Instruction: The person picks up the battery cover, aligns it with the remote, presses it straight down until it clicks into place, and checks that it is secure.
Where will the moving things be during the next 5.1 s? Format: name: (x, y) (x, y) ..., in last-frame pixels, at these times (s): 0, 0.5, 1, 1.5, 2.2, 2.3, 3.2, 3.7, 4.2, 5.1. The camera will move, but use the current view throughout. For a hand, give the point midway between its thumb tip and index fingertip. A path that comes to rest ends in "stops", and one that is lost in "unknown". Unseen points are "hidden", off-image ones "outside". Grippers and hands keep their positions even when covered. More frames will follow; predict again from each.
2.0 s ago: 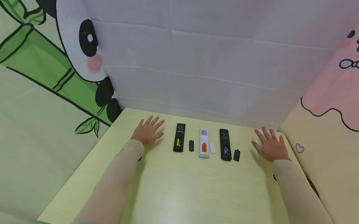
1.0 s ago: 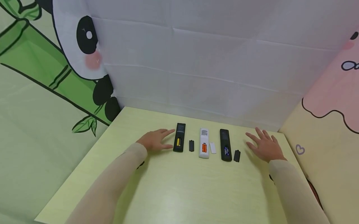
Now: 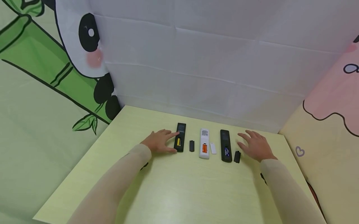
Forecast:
small black battery cover: (192, 146) (192, 146) (192, 146) (192, 146) (191, 147) (191, 147) (183, 141) (180, 141) stops
right hand: (232, 138) (215, 137) (202, 140) (190, 142) (185, 141) (186, 141) (180, 135) (176, 134) stops

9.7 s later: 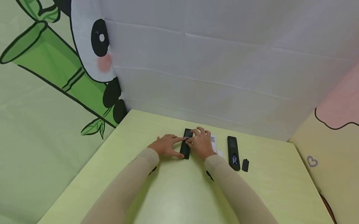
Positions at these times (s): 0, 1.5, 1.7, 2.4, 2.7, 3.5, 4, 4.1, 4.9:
left hand: (180, 146) (196, 149) (197, 149) (203, 153) stops
right hand: (182, 142) (209, 140) (212, 142) (214, 148) stops

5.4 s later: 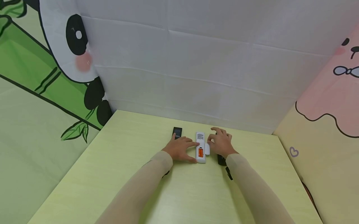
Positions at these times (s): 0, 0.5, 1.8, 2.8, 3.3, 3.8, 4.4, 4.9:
right hand: (202, 142) (200, 141) (197, 144) (197, 144) (197, 144) (197, 145) stops

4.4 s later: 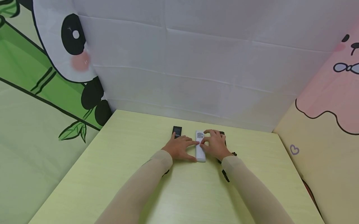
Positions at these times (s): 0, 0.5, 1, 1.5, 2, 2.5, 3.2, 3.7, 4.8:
small black battery cover: (234, 154) (234, 154) (234, 154) (234, 154) (234, 154) (234, 154) (234, 154) (232, 162) (235, 160)
right hand: (195, 146) (194, 147) (195, 148) (195, 147) (201, 144) (209, 143) (223, 149) (227, 153) (229, 152)

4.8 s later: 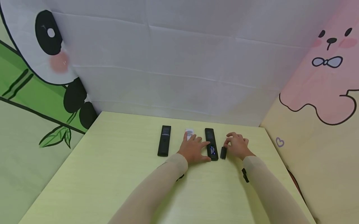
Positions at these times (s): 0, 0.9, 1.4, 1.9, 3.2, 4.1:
small black battery cover: (223, 153) (217, 148) (215, 148) (213, 149) stops
right hand: (219, 146) (213, 141) (210, 141) (209, 142) (207, 143) (207, 144)

